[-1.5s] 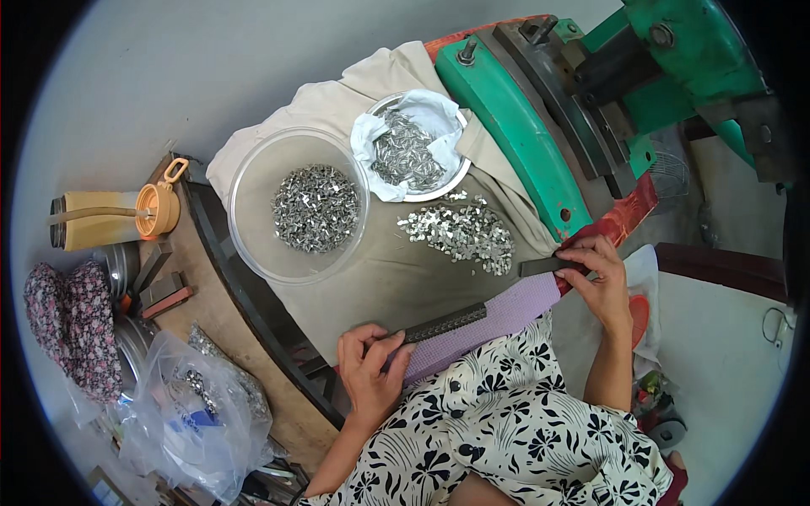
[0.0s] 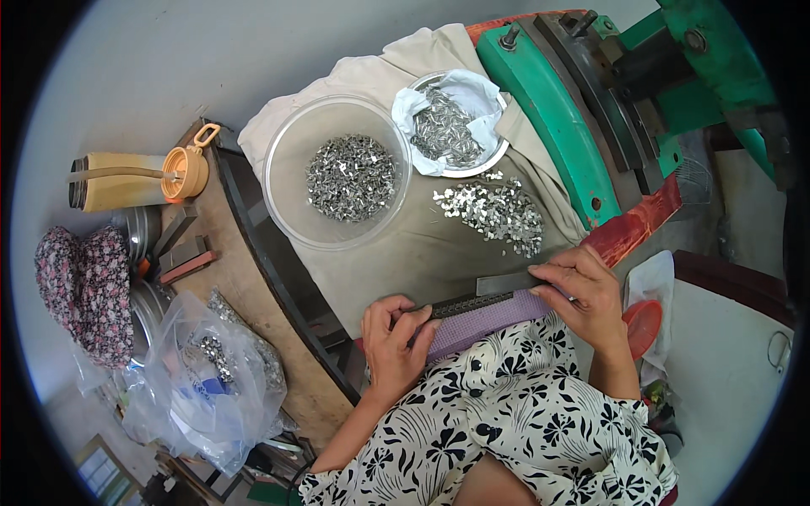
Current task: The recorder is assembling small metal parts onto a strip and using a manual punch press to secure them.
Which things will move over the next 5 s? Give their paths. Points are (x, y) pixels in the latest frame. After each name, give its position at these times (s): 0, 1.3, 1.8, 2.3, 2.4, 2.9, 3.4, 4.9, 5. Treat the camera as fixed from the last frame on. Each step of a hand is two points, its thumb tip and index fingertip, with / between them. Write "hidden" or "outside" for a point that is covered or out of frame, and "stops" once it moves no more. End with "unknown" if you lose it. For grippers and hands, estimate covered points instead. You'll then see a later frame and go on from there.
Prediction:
slotted dark metal jig bar: (462, 305) (455, 308) (470, 313) (565, 244) (641, 201) (649, 188) (616, 135) (601, 138) (600, 142)
flat metal cover strip: (511, 282) (463, 299) (474, 306) (572, 241) (646, 199) (653, 188) (621, 136) (605, 136) (604, 140)
left hand: (430, 327)/(424, 310) (431, 321)/(418, 321) (430, 333)/(434, 312) (534, 248)/(551, 229) (605, 183)/(622, 171) (638, 163)/(639, 157) (613, 186)/(640, 157) (600, 183)/(588, 98) (601, 177)/(587, 93)
right hand: (537, 293)/(536, 270) (499, 309)/(498, 285) (508, 315)/(511, 297) (599, 273)/(613, 253) (647, 239)/(663, 222) (653, 225)/(664, 214) (630, 192)/(641, 175) (693, 163)/(697, 154) (772, 217)/(778, 211)

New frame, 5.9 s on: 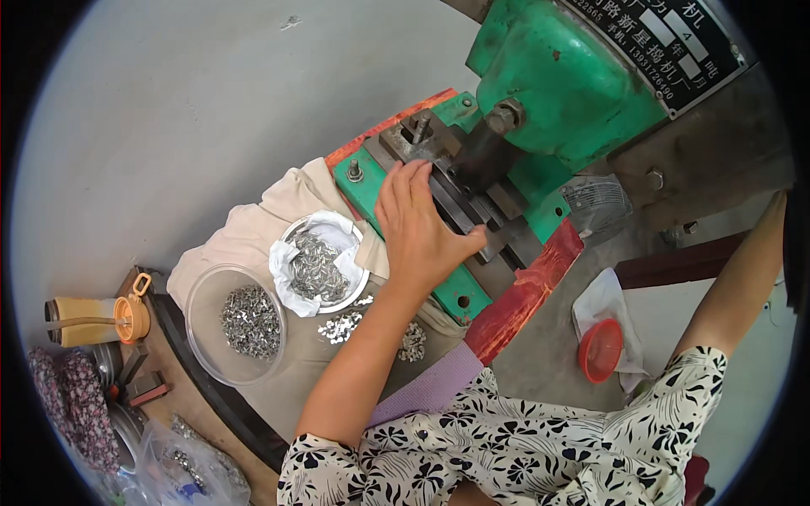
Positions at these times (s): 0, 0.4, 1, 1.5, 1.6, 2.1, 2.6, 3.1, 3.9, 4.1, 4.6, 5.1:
slotted dark metal jig bar: (456, 207) (472, 189) (462, 201) (460, 202) (460, 202) (469, 236) (465, 236) (486, 217) (491, 221) (507, 246) (511, 337) (269, 304)
flat metal cover strip: (459, 204) (476, 187) (466, 198) (464, 200) (464, 199) (474, 232) (469, 233) (490, 213) (495, 217) (510, 241) (515, 335) (269, 293)
left hand: (468, 227)/(425, 165) (482, 212)/(445, 146) (478, 221)/(434, 156) (475, 220)/(430, 156) (473, 221)/(429, 159) (484, 259)/(442, 197) (483, 265)/(440, 196) (502, 245)/(461, 182) (487, 268)/(465, 225) (492, 304)/(483, 274) (486, 332)/(474, 311) (260, 332)/(252, 295)

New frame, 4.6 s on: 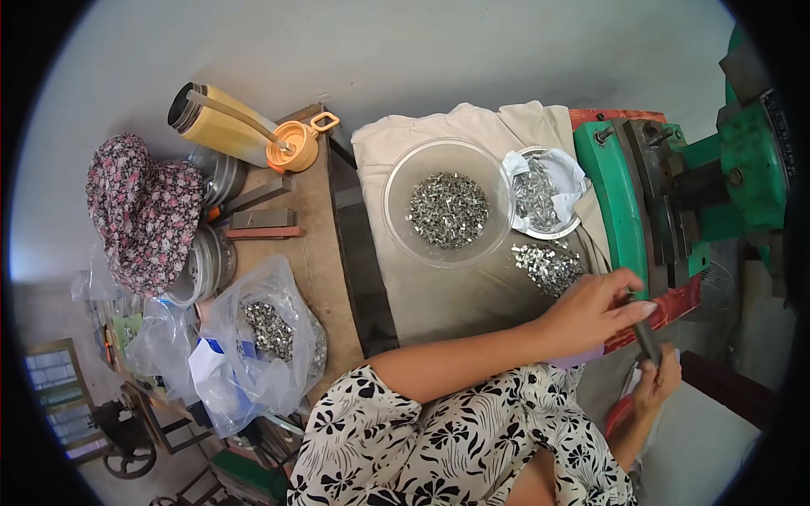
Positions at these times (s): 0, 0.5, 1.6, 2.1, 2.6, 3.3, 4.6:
slotted dark metal jig bar: (643, 333) (522, 196) (518, 350) (520, 348) (521, 347) (523, 347) (511, 338)
flat metal cover strip: (647, 333) (528, 187) (614, 323) (596, 330) (570, 310) hidden hidden
left hand: (644, 312)/(634, 295) (500, 215)/(511, 180) (516, 359)/(512, 347) (509, 337)/(510, 325) (510, 337)/(512, 322) (501, 357)/(507, 343) (479, 314)/(494, 297)
right hand: (645, 360)/(648, 350) (559, 207)/(556, 171) (628, 316)/(636, 306) (584, 341)/(590, 333) (581, 313)/(586, 305) (587, 342)/(587, 324) (528, 327)/(530, 291)

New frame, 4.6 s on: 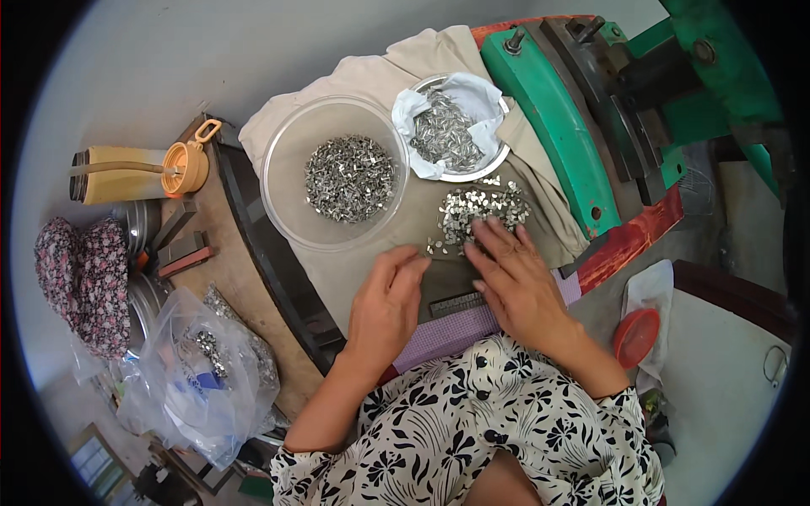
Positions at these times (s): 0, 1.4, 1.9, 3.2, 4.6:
left hand: (416, 284)/(427, 262) (424, 269)/(423, 259) (419, 276)/(418, 262) (413, 300)/(411, 291) (437, 324)/(435, 313)
right hand: (480, 285)/(467, 245) (486, 277)/(475, 264) (463, 272)/(456, 263) (452, 263)/(454, 256) (463, 272)/(467, 261)

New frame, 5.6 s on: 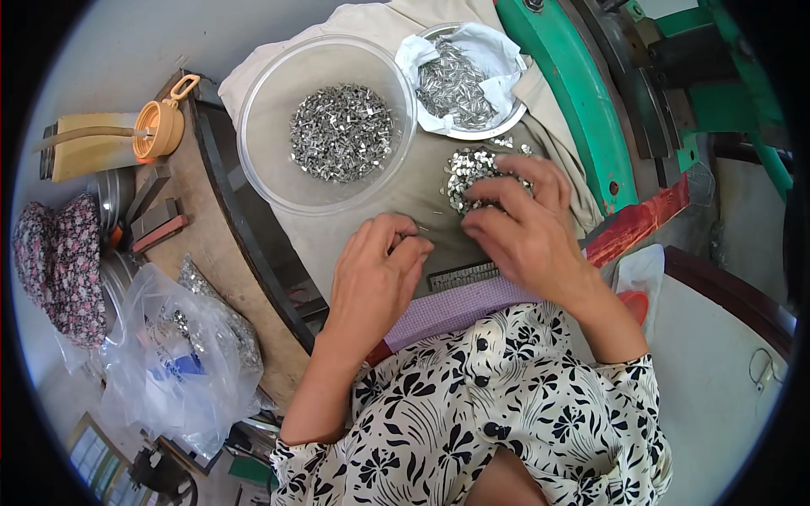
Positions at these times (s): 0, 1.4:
left hand: (415, 264)/(422, 249) (441, 293)/(438, 278)
right hand: (480, 232)/(478, 222) (486, 267)/(491, 257)

